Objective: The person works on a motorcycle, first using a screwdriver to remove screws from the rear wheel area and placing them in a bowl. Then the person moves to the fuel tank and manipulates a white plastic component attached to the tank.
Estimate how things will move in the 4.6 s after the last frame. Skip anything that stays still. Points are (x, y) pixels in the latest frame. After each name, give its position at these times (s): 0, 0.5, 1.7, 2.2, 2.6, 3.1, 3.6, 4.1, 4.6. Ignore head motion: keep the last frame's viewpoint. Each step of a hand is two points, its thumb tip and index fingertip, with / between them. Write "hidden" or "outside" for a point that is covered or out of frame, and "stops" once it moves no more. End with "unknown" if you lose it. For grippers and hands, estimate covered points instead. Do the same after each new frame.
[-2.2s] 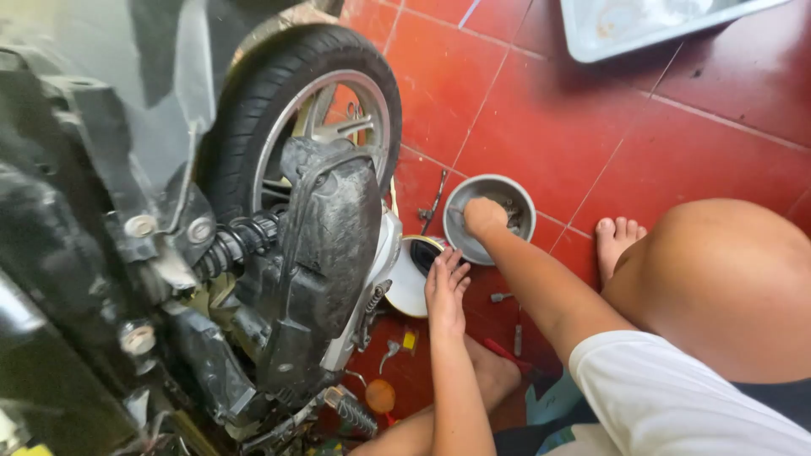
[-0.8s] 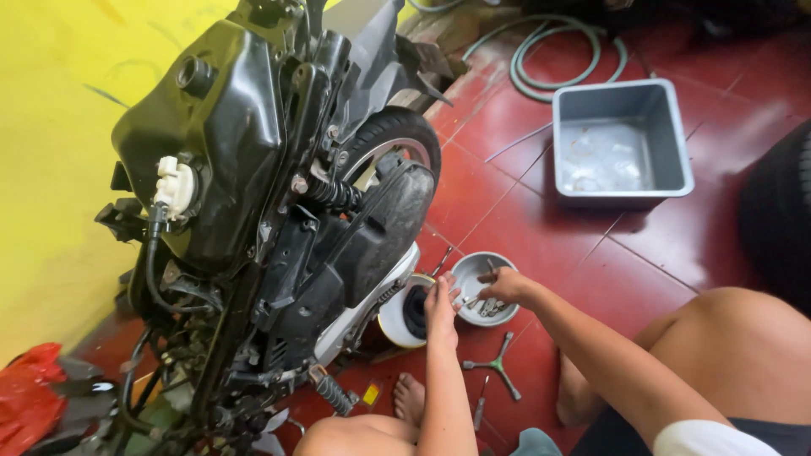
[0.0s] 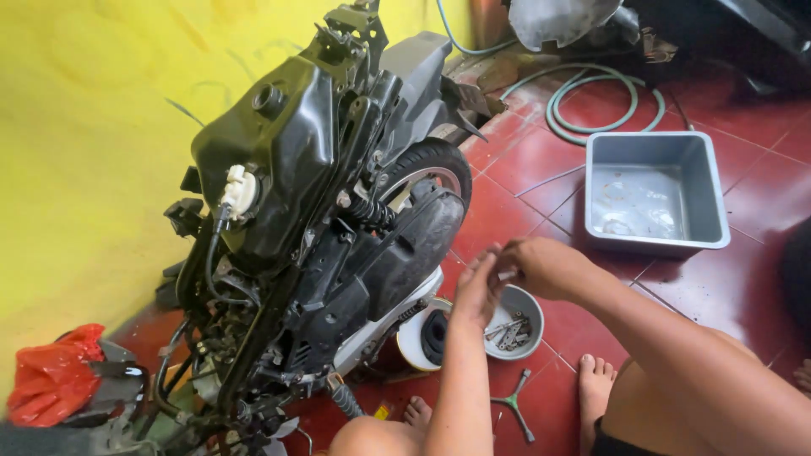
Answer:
yellow Y-shaped screwdriver: hidden (527, 231) (495, 224) (486, 233) (486, 228) (484, 222) (487, 223) (482, 240) (482, 234)
small dark screw: hidden (470, 226) hidden (468, 210) (469, 207) (472, 203) (470, 208) hidden hidden
left hand: (494, 254)/(495, 246) (470, 232)/(469, 223) (463, 219)/(464, 213) (465, 220)/(465, 214) (463, 224)/(465, 216) (469, 226)/(469, 214) (474, 222)/(483, 215) (466, 226)/(475, 222) (468, 224)/(480, 221)
right hand: (507, 280)/(502, 276) (515, 230)/(507, 218) (495, 232)/(490, 223) (485, 234)/(489, 221) (490, 229)/(489, 222) (497, 228)/(492, 220) (482, 216)/(491, 213) (520, 223)/(517, 185) (488, 234)/(488, 236)

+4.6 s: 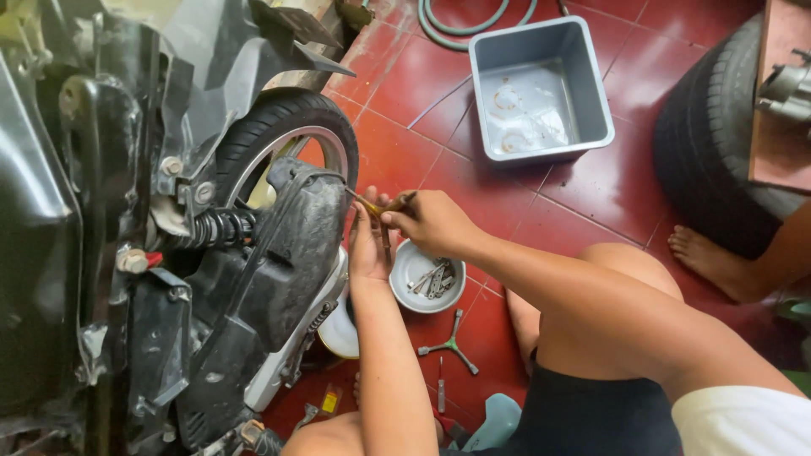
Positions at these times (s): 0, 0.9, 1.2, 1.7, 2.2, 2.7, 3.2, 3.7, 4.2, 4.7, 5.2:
right hand: (384, 216)/(386, 215) (378, 206)/(390, 227) (405, 210)/(403, 185) (376, 199)/(393, 235) (408, 204)/(384, 158) (369, 209)/(375, 207) (402, 212)/(393, 190) (387, 197)/(392, 224) (380, 201)/(386, 210) (408, 211)/(397, 159) (386, 211)/(377, 203)

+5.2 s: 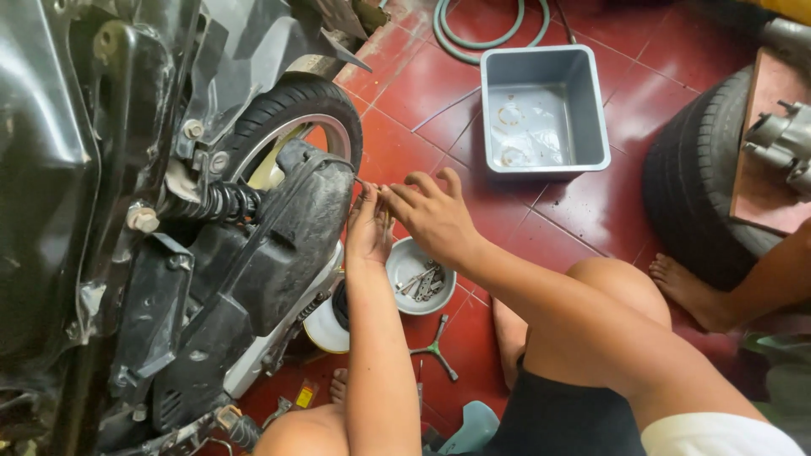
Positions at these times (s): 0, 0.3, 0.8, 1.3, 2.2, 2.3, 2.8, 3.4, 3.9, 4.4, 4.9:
left hand: (371, 180)/(380, 184) (371, 183)/(378, 166) (372, 175)/(376, 176) (372, 183)/(379, 178) (373, 182)/(381, 173) (371, 182)/(378, 176) (372, 172)/(377, 179) (371, 186)/(378, 178) (372, 181)/(380, 187) (364, 178)/(376, 179) (375, 184)/(383, 169)
right hand: (394, 202)/(387, 193) (392, 197)/(393, 201) (400, 205)/(407, 198) (409, 175)/(420, 209) (389, 189)/(399, 219) (389, 188)/(402, 228) (405, 204)/(386, 187) (390, 188)/(415, 224) (425, 194)/(392, 144) (385, 213)/(372, 197) (399, 200)/(380, 184)

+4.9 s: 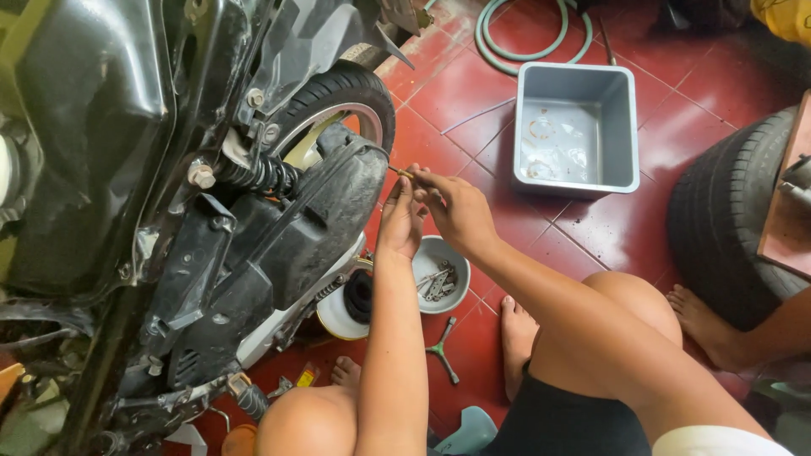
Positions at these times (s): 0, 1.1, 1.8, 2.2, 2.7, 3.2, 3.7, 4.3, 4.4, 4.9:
left hand: (407, 177)/(416, 164) (403, 183)/(417, 170) (396, 184)/(404, 170) (398, 184)/(404, 173) (400, 181)/(404, 172) (397, 182)/(401, 172) (396, 183)/(401, 174) (395, 174)/(407, 166) (399, 173)/(412, 163) (395, 189)/(406, 185)
right hand: (430, 195)/(413, 176) (422, 210)/(427, 196) (419, 208)/(416, 195) (420, 204)/(418, 196) (421, 209)/(416, 196) (421, 210)/(413, 195) (422, 207)/(417, 201) (420, 197)/(420, 181) (415, 193)/(418, 180) (412, 161)/(412, 181)

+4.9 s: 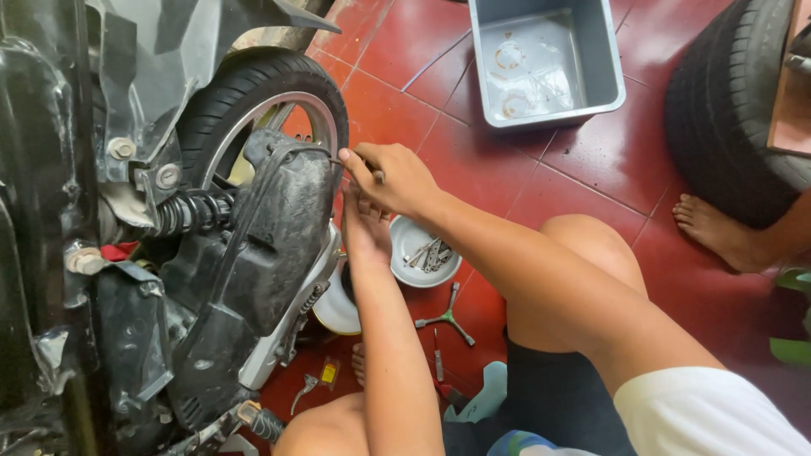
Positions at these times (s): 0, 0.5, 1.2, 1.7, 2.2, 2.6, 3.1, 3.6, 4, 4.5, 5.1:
yellow Y-shaped screwdriver: (367, 171) (366, 168) (366, 179) (361, 179) (358, 173) (355, 173) (342, 152) (341, 154) (346, 150) (346, 159) (278, 384)
left hand: (345, 183)/(358, 173) (356, 190)/(364, 184) (346, 223)/(357, 215) (355, 234)/(366, 226) (372, 232)/(383, 223) (361, 232)/(357, 225) (282, 321)/(214, 293) (276, 331)/(193, 317) (259, 325)/(195, 321) (259, 336)/(198, 322) (272, 366)/(301, 351)
right hand: (345, 155)/(355, 174) (353, 152)/(345, 189) (349, 168)/(362, 181) (343, 165)/(355, 188) (341, 165)/(351, 190) (340, 162)/(342, 184) (322, 139)/(330, 138) (311, 139)/(308, 145) (319, 134)/(320, 151) (317, 143)/(317, 149) (284, 401)/(256, 374)

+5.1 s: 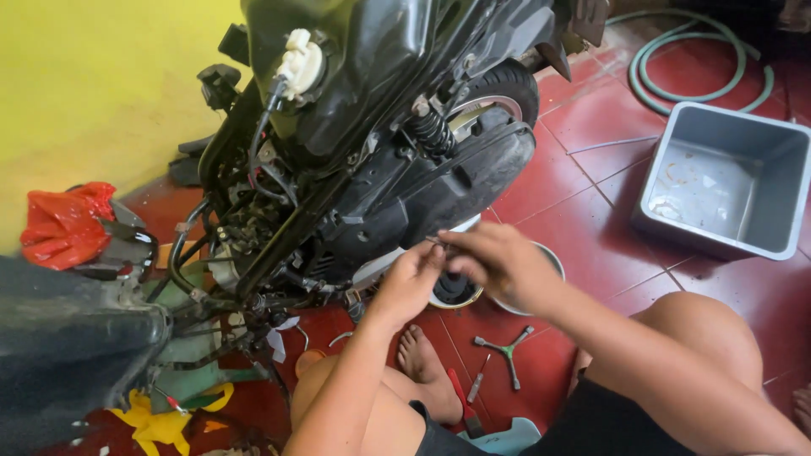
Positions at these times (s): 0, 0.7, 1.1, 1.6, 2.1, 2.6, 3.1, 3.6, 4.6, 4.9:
yellow Y-shaped screwdriver: (456, 251) (426, 297) (408, 301) (412, 327) (389, 303) (324, 305) (289, 331) (442, 321) (482, 338) (470, 330)
small dark screw: (433, 239) (424, 245) (403, 254) (404, 274) (347, 263) (312, 290) (311, 313) (456, 300) hidden hidden
left hand: (439, 247)/(456, 254) (426, 258)/(440, 256) (405, 268)/(417, 260) (404, 292)/(419, 278) (365, 275)/(370, 265) (318, 298)/(314, 291) (322, 320)/(313, 311) (457, 307)/(457, 298) (489, 342)/(480, 341) (477, 333)/(471, 333)
right hand: (453, 264)/(445, 236) (653, 291)/(641, 298) (617, 366)/(617, 366) (593, 286)/(602, 287) (414, 313)/(398, 291) (487, 351)/(497, 346) (504, 331)/(505, 331) (523, 317)/(526, 311) (517, 316)/(519, 301) (533, 282)/(529, 282)

